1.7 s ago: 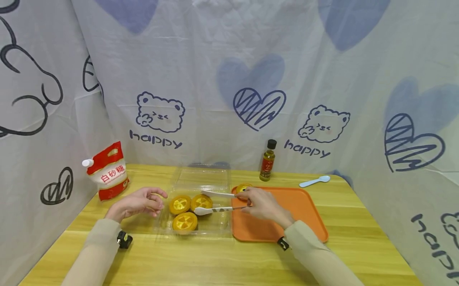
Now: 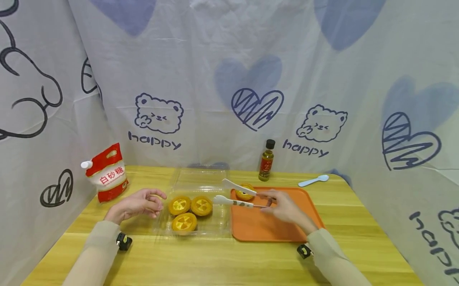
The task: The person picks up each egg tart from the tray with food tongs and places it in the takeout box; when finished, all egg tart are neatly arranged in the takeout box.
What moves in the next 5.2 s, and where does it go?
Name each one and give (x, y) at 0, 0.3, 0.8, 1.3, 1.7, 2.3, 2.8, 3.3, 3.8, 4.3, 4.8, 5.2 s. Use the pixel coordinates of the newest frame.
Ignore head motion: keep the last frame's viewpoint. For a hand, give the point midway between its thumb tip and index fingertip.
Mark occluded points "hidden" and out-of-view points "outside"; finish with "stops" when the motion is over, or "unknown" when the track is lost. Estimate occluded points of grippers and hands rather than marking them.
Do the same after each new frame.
white-tipped food tongs: (245, 198) (254, 196) (263, 195) (269, 195) (269, 196) (266, 197) (267, 193) (262, 192) (250, 197) (242, 201) (238, 208) (235, 212)
egg tart with blueberries: (245, 192) (245, 192) (245, 192) (245, 192) (245, 192) (245, 192) (244, 186) (238, 185) (225, 192) (218, 199) (213, 212) (211, 218)
right hand: (256, 199) (263, 198) (269, 196) (274, 197) (273, 196) (272, 197) (273, 194) (268, 193) (260, 199) (252, 202) (249, 208) (248, 208)

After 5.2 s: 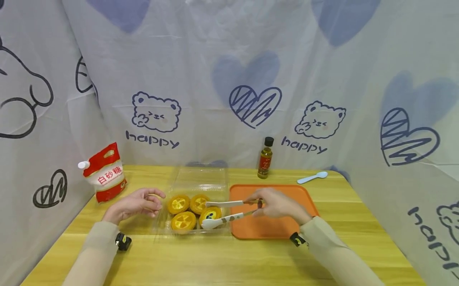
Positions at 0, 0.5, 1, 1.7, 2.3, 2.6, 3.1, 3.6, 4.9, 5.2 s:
white-tipped food tongs: (234, 211) (234, 210) (236, 209) (243, 205) (258, 197) (267, 198) (280, 195) (290, 194) (324, 198) (330, 200)
right hand: (247, 205) (245, 206) (247, 205) (253, 205) (266, 200) (273, 201) (285, 200) (294, 201) (323, 204) (326, 207)

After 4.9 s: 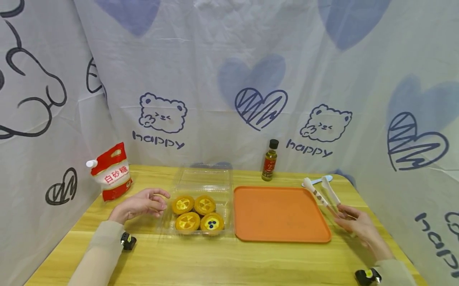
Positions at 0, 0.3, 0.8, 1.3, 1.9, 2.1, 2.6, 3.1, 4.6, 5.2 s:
white-tipped food tongs: (329, 202) (335, 204) (333, 207) (331, 207) (334, 209) stops
left hand: (170, 200) (170, 199) (170, 200) (170, 199) (170, 199) (170, 199) (170, 199) (170, 199) (179, 180) (178, 178)
right hand: (328, 208) (331, 211) (332, 213) (331, 214) (334, 216) (335, 217) (336, 214) (315, 205) (240, 193) (231, 187)

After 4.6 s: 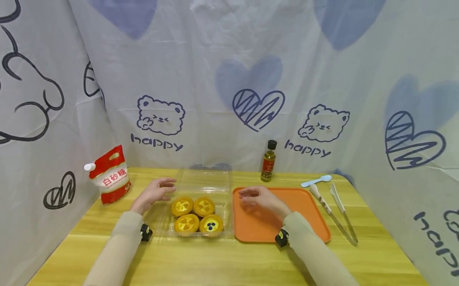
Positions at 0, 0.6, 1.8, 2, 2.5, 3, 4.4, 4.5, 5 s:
clear plastic takeout box: (199, 208) (199, 208) (200, 200) (200, 199) (201, 200) (200, 202) (199, 205) stops
left hand: (177, 182) (177, 180) (176, 176) (175, 176) (175, 176) (176, 179) (174, 184) (173, 185) (171, 192)
right hand: (239, 195) (230, 188) (232, 176) (231, 177) (231, 178) (232, 181) (230, 187) (230, 188) (231, 195)

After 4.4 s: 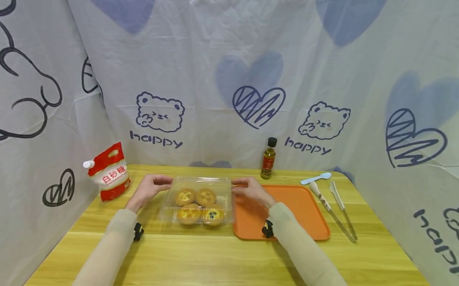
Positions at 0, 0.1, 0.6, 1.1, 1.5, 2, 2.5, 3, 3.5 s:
left hand: (174, 181) (173, 183) (171, 189) (168, 197) stops
right hand: (230, 184) (230, 185) (230, 193) (231, 200) stops

